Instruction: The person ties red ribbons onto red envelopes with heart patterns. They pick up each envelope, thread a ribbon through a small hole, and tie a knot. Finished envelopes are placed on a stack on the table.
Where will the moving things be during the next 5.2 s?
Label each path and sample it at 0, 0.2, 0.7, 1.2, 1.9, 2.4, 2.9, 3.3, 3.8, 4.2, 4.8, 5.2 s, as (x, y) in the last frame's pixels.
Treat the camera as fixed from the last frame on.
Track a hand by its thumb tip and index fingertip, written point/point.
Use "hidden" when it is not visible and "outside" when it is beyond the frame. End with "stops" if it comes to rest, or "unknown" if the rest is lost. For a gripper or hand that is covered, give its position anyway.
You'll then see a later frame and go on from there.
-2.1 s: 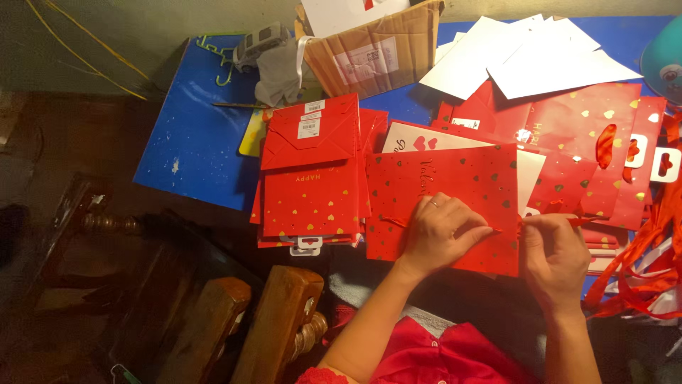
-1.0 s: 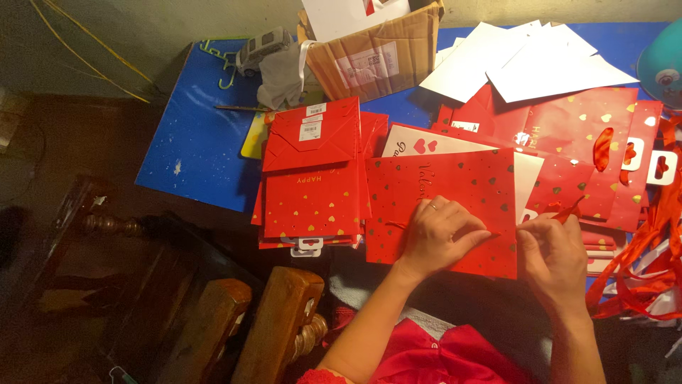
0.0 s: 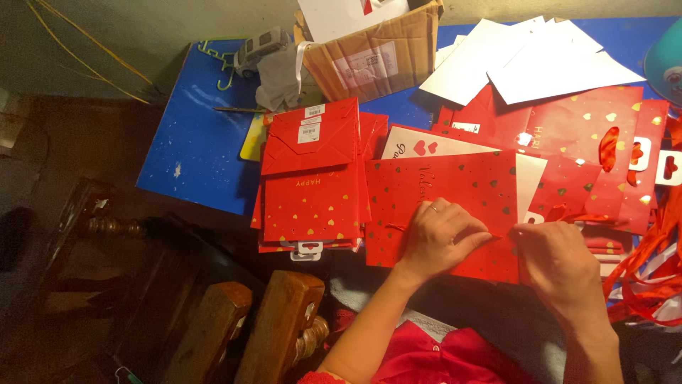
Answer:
red gift bag with gold hearts: (441, 215) (455, 197) (475, 114) (461, 77) (463, 42) (465, 9) (467, 16) (460, 13) (457, 11) outside outside (451, 12)
red satin ribbon: (570, 219) (574, 195) (583, 92) (615, 39) outside outside outside outside outside outside outside outside
left hand: (490, 238)/(480, 232) (501, 211)/(492, 207) (519, 122)/(510, 119) (523, 61)/(510, 60) (540, 37)/(520, 36) (534, 2)/(519, 0) (544, 9)/(524, 9) (539, 12)/(522, 8) (536, 12)/(528, 2) (523, 8)/outside (526, 16)/(519, 6) (527, 14)/(522, 2)
right hand: (523, 245)/(522, 228) (535, 215)/(530, 206) (542, 122)/(545, 113) (564, 91)/(569, 88) (579, 58)/(586, 58) (586, 20)/outside (610, 21)/(617, 12) (580, 32)/outside (591, 18)/(599, 4) (572, 12)/outside (601, 15)/(612, 10) (579, 25)/(588, 9)

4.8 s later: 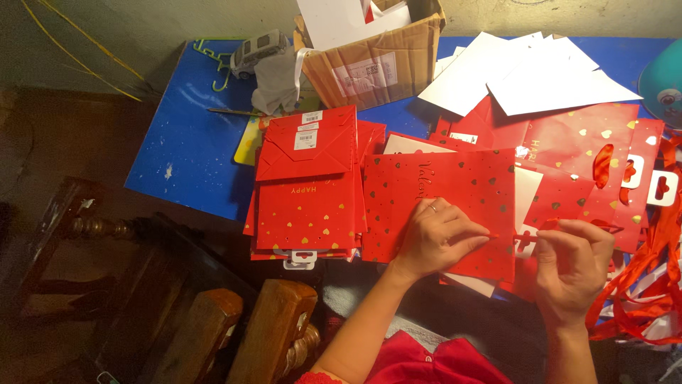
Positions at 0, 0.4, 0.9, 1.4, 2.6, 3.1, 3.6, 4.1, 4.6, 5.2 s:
red gift bag with gold hearts: (439, 214) (442, 212) (445, 212) (448, 211) (487, 197) (489, 197) (490, 202) (487, 211) (488, 222) (492, 219)
red satin ribbon: (581, 224) (590, 222) (592, 220) (602, 217) outside outside outside outside outside outside
left hand: (488, 242)/(484, 235) (489, 241)/(486, 233) (490, 246)/(495, 233) (499, 242)/(503, 231) (581, 230)/(575, 221) (585, 236)/(581, 222) (585, 243)/(586, 228) (580, 251)/(579, 236) (580, 263)/(571, 255) (586, 262)/(580, 251)
right hand: (537, 234)/(543, 234) (523, 237)/(528, 232) (537, 232)/(543, 233) (529, 233)/(535, 228) (603, 224)/(615, 217) (599, 227)/(605, 213) (604, 237)/(605, 223) (598, 241)/(601, 235) (601, 250)/(605, 246) (608, 248)/(612, 246)

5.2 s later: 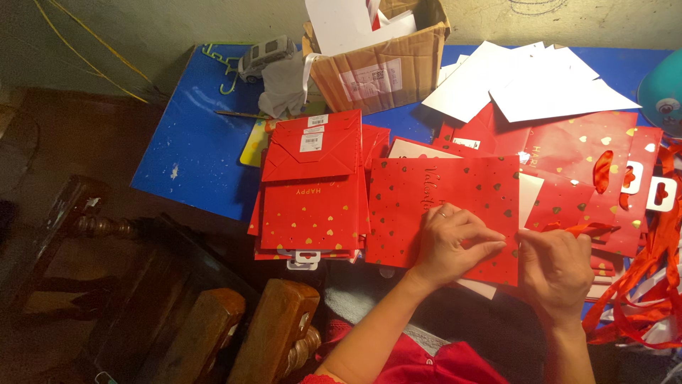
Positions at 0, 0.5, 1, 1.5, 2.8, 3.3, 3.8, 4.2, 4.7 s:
red gift bag with gold hearts: (443, 218) (439, 220) (429, 216) (426, 220) (430, 217) (431, 217) (427, 214) (421, 213) (419, 208)
red satin ribbon: (580, 228) (573, 231) (548, 227) (543, 229) (547, 224) (549, 224) (547, 221) (543, 219) (539, 215)
left hand: (502, 246)/(498, 239) (495, 245)/(492, 241) (478, 239)/(475, 235) (473, 241)/(470, 238) (475, 234)/(468, 232) (479, 237)/(473, 234) (474, 237)/(468, 233) (469, 236)/(463, 232) (464, 236)/(464, 229)
right hand: (521, 237)/(523, 236) (517, 242)/(519, 240) (502, 236)/(505, 234) (498, 238)/(501, 236) (501, 236)/(502, 232) (507, 235)/(507, 234) (493, 245)/(498, 224) (485, 248)/(486, 231) (484, 245)/(483, 229)

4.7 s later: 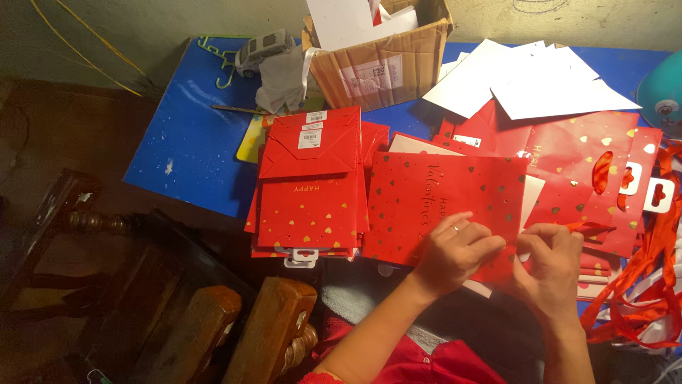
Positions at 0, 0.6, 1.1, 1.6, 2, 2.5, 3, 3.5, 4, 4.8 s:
red gift bag with gold hearts: (444, 215) (439, 208) (437, 214) (436, 235) (457, 289) (476, 368) outside outside outside (504, 380)
red satin ribbon: (580, 227) (547, 216) (548, 222) (559, 246) outside outside hidden hidden hidden hidden
red satin ribbon: hidden hidden hidden hidden hidden outside outside outside outside (566, 377)
left hand: (498, 248)/(499, 241) (480, 233)/(482, 231) (483, 237)/(476, 234) (479, 249)/(478, 241) (515, 315)/(510, 298) outside/(527, 360) outside/(532, 376) outside outside outside/(554, 374)
right hand: (514, 257)/(515, 240) (498, 242)/(499, 228) (495, 246)/(496, 238) (517, 255)/(521, 255) outside outside outside outside outside outside

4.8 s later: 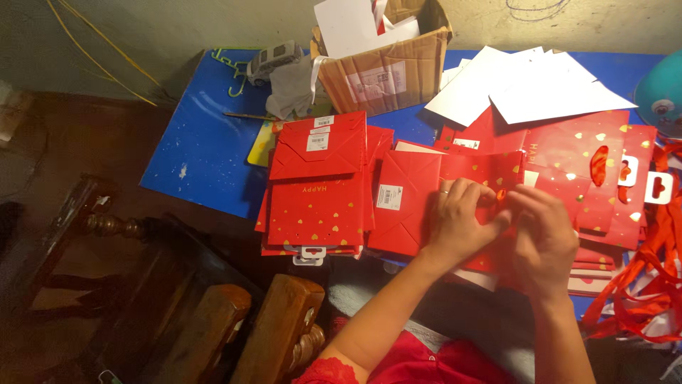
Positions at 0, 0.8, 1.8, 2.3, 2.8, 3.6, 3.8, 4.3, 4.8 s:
red satin ribbon: (500, 197) (502, 202) (494, 214) (491, 215) (493, 218) (491, 223) (487, 224) (489, 227) (483, 233)
left hand: (511, 215)/(492, 201) (501, 211)/(490, 209) (490, 221)/(480, 218) (486, 216)/(478, 215) (485, 220)/(478, 220) (491, 212)/(488, 208) (489, 214)/(483, 212) (493, 215)/(492, 208) (485, 217)/(479, 213)
right hand: (524, 215)/(517, 194) (521, 202)/(525, 182) (511, 215)/(512, 208) (513, 216)/(514, 211) (525, 231)/(528, 212) (510, 219)/(512, 210) (509, 221)/(510, 213) (509, 222)/(508, 209) (506, 221)/(505, 213)

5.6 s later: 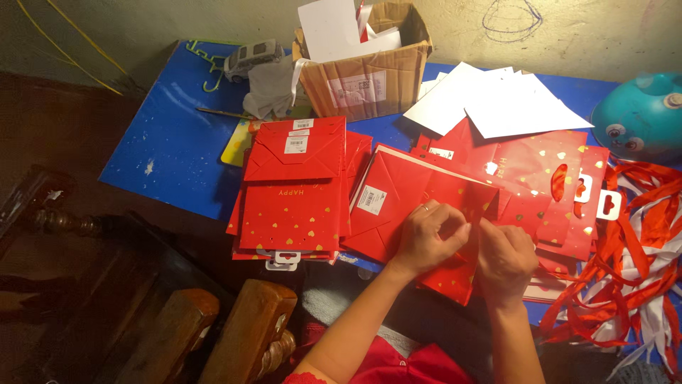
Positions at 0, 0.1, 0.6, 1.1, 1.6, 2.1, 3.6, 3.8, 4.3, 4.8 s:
left hand: (467, 227)/(459, 224) (466, 228)/(456, 225) (470, 231)/(463, 220) (468, 226)/(463, 222) (466, 227)/(463, 214) (465, 227)/(465, 220) (454, 224)/(452, 221) (455, 222)/(453, 218) (469, 229)/(464, 222) (465, 227)/(454, 227)

